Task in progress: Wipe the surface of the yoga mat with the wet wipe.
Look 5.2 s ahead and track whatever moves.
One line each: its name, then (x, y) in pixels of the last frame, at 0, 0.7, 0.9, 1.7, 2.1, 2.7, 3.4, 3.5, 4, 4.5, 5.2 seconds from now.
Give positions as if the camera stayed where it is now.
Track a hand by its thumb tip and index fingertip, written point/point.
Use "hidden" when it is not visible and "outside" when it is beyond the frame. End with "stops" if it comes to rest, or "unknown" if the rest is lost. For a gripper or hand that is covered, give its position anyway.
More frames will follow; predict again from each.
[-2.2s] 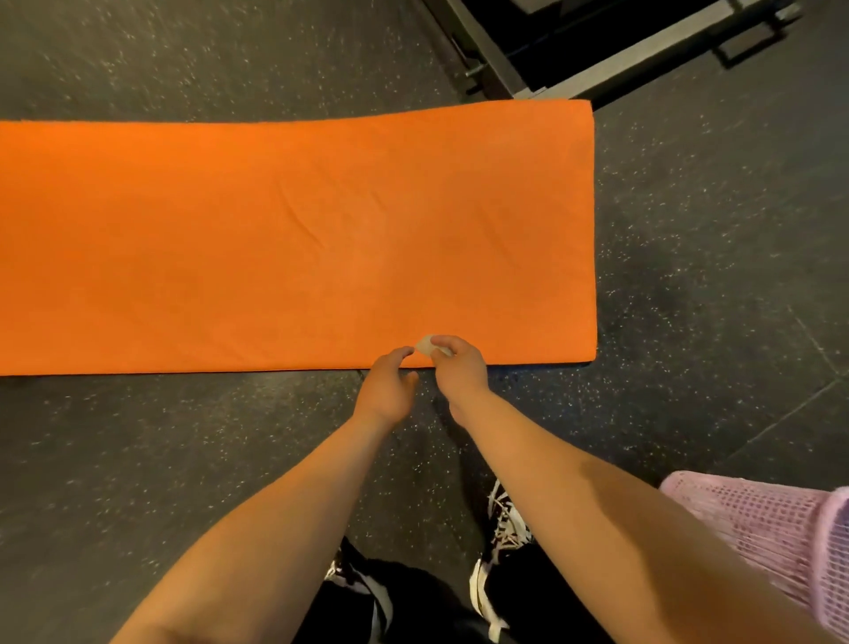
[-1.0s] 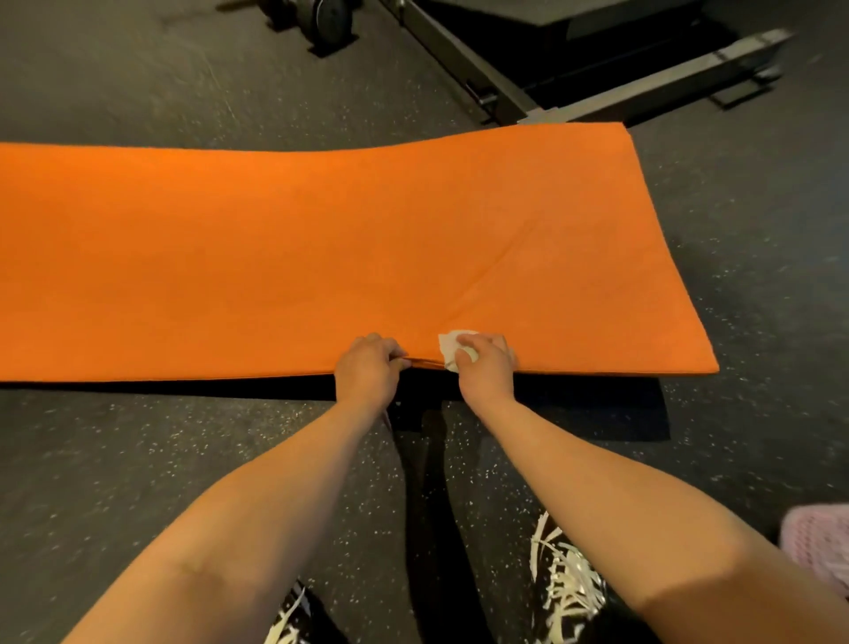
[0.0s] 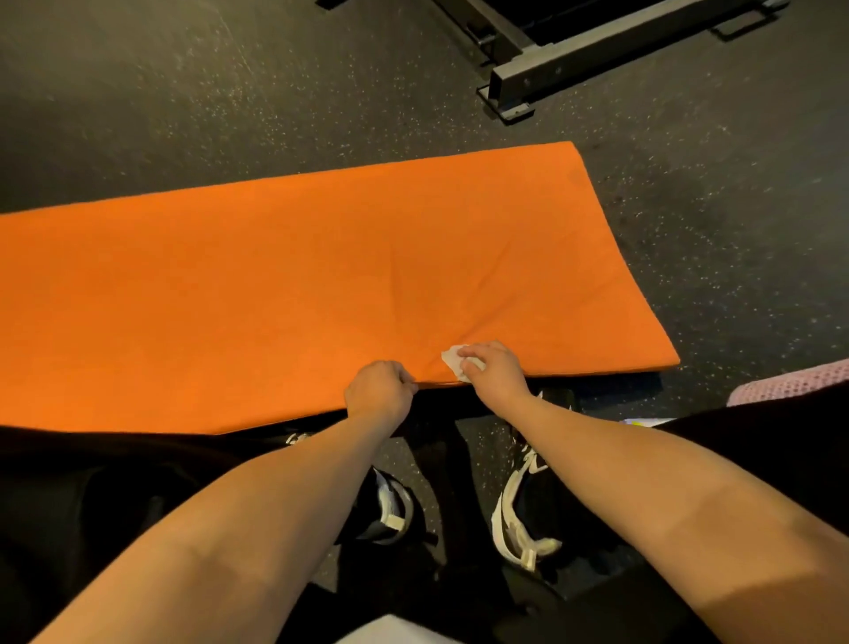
orange yoga mat: (272, 292) (365, 243) (365, 243) (452, 213) (481, 201) (498, 190) (444, 237) (444, 238) (538, 213) (604, 210) (606, 224)
white wet wipe: (459, 361) (492, 332) (519, 331) (558, 326) (573, 316) (648, 258) (698, 223) (702, 225) (709, 254) (725, 287) (659, 275)
left hand: (412, 378)/(410, 384) (495, 333)/(499, 324) (515, 330)/(524, 328) (548, 331)/(557, 318) (573, 317)/(574, 303) (642, 278)/(658, 274) (695, 233)/(703, 214) (703, 232)/(714, 226) (693, 273)/(715, 248) (701, 306)/(727, 292) (651, 284)/(658, 275)
right hand: (466, 359)/(459, 352) (500, 332)/(498, 323) (529, 328)/(529, 320) (596, 340)/(615, 327) (621, 343)/(643, 319) (651, 282)/(727, 248) (686, 294)/(747, 249) (703, 286)/(749, 251) (743, 282)/(737, 261) (738, 305)/(735, 284) (743, 306)/(735, 285)

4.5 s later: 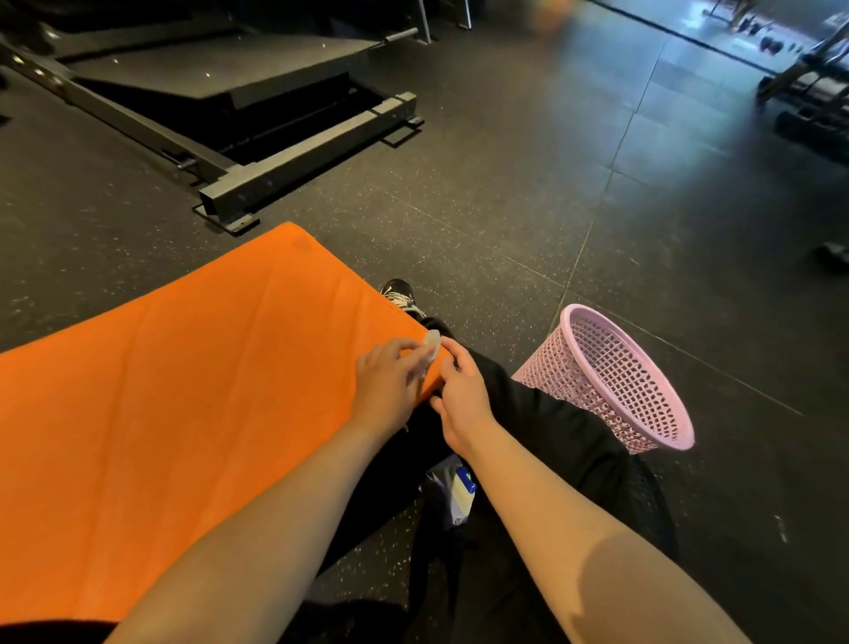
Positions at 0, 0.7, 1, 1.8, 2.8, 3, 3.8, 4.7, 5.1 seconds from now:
orange yoga mat: (153, 425) (165, 435) (167, 433) (204, 382) (206, 380) (187, 402) (113, 446) (157, 449) (154, 426)
white wet wipe: (430, 345) (388, 348) (436, 339) (388, 369) (420, 343) (394, 347) (395, 355) (422, 376) (407, 353)
left hand: (421, 366)/(433, 348) (384, 359)/(389, 347) (430, 357)/(440, 343) (383, 379)/(385, 370) (417, 353)/(424, 342) (391, 359)/(395, 348) (393, 368)/(399, 359) (425, 396)/(433, 382) (410, 364)/(414, 354)
right hand: (442, 356)/(436, 340) (445, 356)/(436, 341) (445, 361)/(437, 340) (432, 374)/(435, 351) (427, 373)/(426, 340) (428, 379)/(429, 340) (442, 394)/(443, 358) (437, 402)/(445, 366) (426, 373)/(433, 360)

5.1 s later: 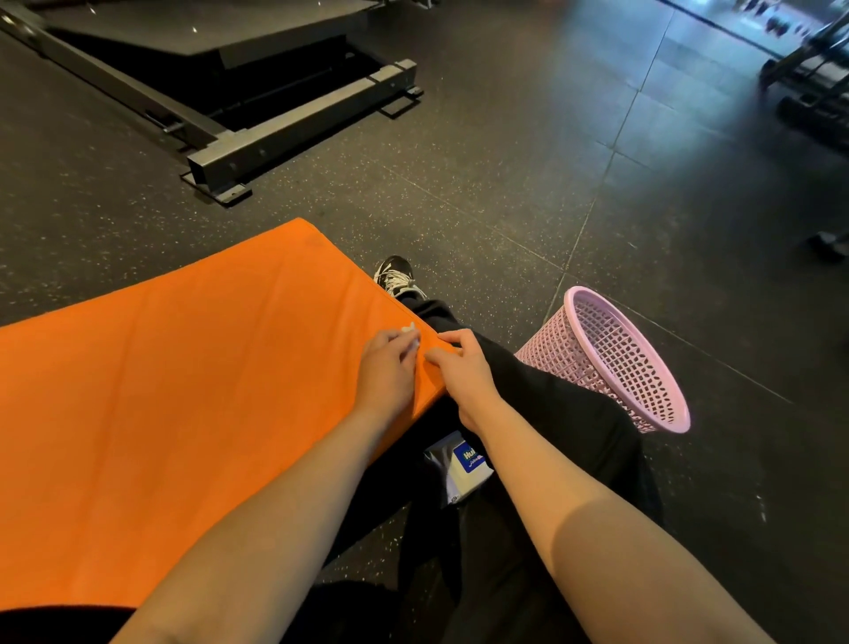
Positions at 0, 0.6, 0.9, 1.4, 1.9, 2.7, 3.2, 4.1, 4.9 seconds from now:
orange yoga mat: (159, 405) (143, 413) (132, 417) (122, 424) (115, 426) (111, 433) (122, 427) (133, 423) (152, 416)
white wet wipe: (409, 332) (402, 321) (368, 333) (365, 356) (380, 335) (382, 324) (376, 336) (351, 361) (407, 381)
left hand: (411, 344)/(415, 333) (408, 338)/(412, 322) (369, 343)/(370, 331) (360, 352)/(365, 348) (382, 350)/(383, 327) (382, 333)/(382, 315) (378, 344)/(381, 327) (352, 371)/(352, 351) (408, 397)/(411, 379)
right hand: (428, 353)/(435, 340) (414, 339)/(410, 314) (400, 340)/(408, 325) (413, 363)/(411, 321) (405, 363)/(407, 331) (407, 364)/(402, 320) (406, 364)/(406, 340) (396, 383)/(392, 342) (426, 397)/(422, 365)

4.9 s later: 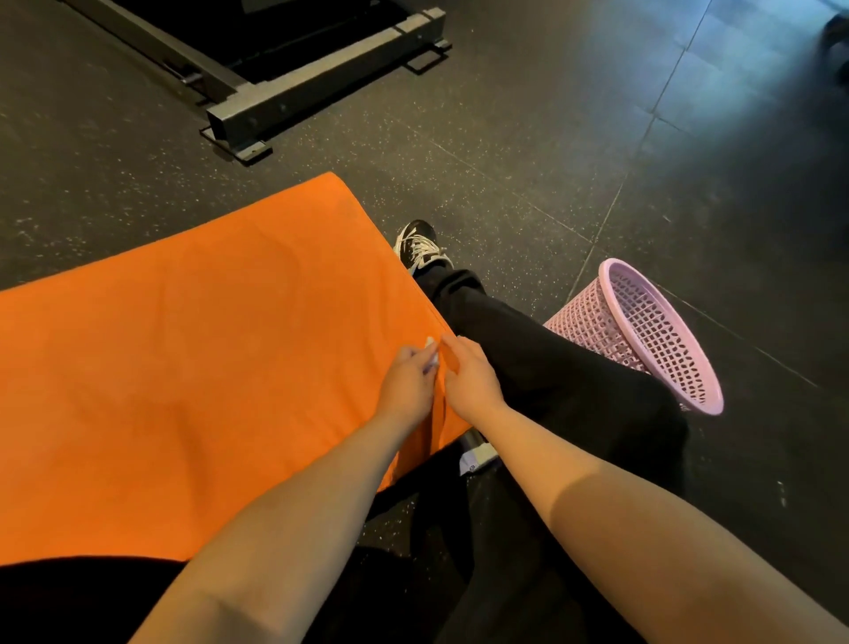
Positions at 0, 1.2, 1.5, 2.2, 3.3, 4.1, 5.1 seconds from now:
orange yoga mat: (179, 372) (163, 387) (158, 396) (138, 409) (180, 388) (195, 369) (237, 355)
white wet wipe: (431, 349) (416, 362) (395, 392) (413, 360) (419, 352) (403, 306) (412, 288)
left hand: (431, 365)/(435, 347) (407, 415)/(399, 384) (412, 470)/(393, 403) (389, 397)/(393, 377) (407, 385)/(406, 364) (400, 323)/(391, 301) (410, 295)/(406, 273)
right hand: (450, 365)/(446, 334) (424, 378)/(422, 355) (409, 412)/(397, 386) (421, 373)/(416, 364) (434, 378)/(425, 342) (419, 320)/(419, 291) (432, 283)/(423, 261)

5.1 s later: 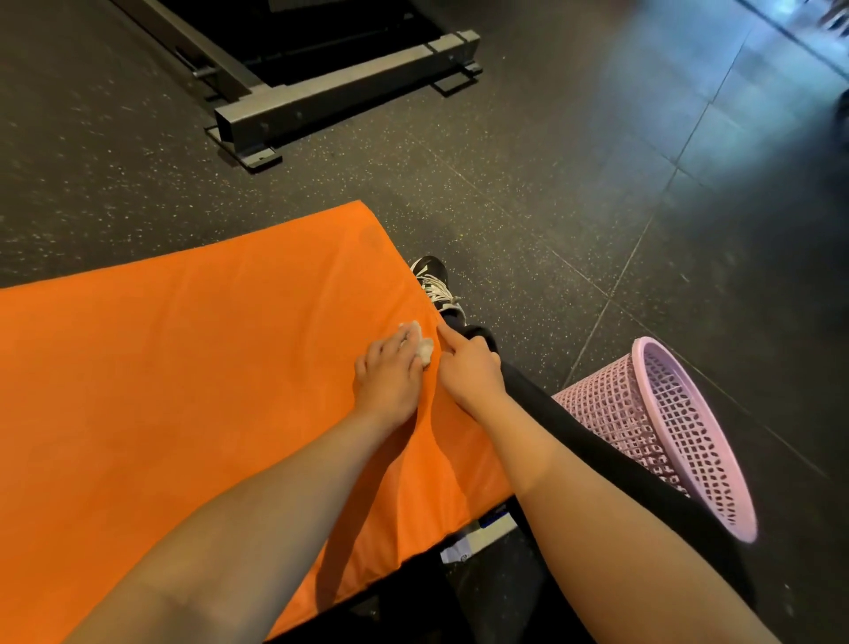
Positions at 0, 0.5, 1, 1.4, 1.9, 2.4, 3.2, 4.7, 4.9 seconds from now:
orange yoga mat: (206, 412) (180, 439) (164, 468) (125, 495) (101, 508) (69, 508) (29, 525) (77, 489) (76, 492)
white wet wipe: (419, 344) (415, 362) (380, 345) (421, 345) (408, 315) (392, 320) (358, 324) (332, 328) (387, 289)
left hand: (416, 354)/(414, 326) (412, 363)/(407, 328) (381, 351)/(374, 327) (413, 354)/(422, 324) (413, 337)/(410, 309) (394, 350)/(398, 324) (380, 353)/(378, 324) (349, 361)/(339, 322) (389, 343)/(401, 297)
right hand: (443, 345)/(435, 317) (442, 390)/(445, 346) (430, 387)/(436, 342) (428, 376)/(434, 325) (415, 383)/(416, 326) (410, 355)/(417, 302) (414, 346)/(402, 325) (414, 372)/(417, 314) (413, 370)/(407, 313)

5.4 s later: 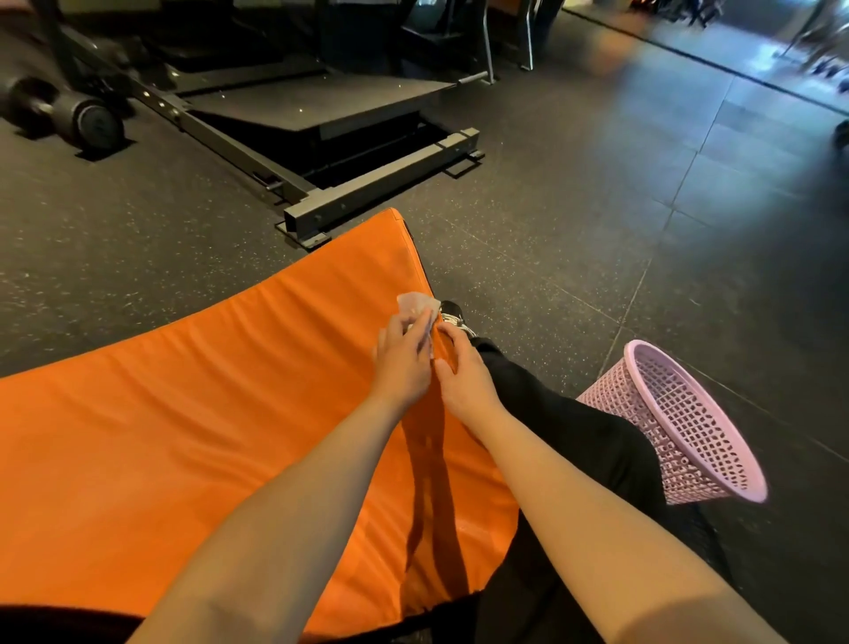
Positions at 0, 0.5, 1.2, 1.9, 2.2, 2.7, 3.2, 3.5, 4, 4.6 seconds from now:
orange yoga mat: (228, 449) (219, 446) (215, 441) (214, 440) (211, 443) (207, 446) (210, 439) (205, 438) (214, 424) (229, 408)
white wet wipe: (417, 308) (407, 294) (364, 304) (386, 278) (375, 281) (392, 265) (392, 257) (363, 253) (368, 245) (387, 229)
left hand: (425, 336)/(427, 309) (411, 325)/(414, 294) (378, 328)/(372, 300) (392, 308)/(400, 270) (383, 305)/(386, 273) (390, 306)/(399, 271) (386, 300)/(398, 264) (369, 292)/(371, 250) (374, 285)/(377, 246) (386, 260)/(395, 227)
right hand: (439, 360)/(438, 324) (426, 345)/(427, 323) (418, 336)/(420, 302) (414, 326)/(416, 278) (411, 319)/(418, 288) (413, 323)/(424, 269) (409, 314)/(411, 272) (405, 304)/(409, 264) (405, 307)/(406, 262) (409, 323)/(406, 275)

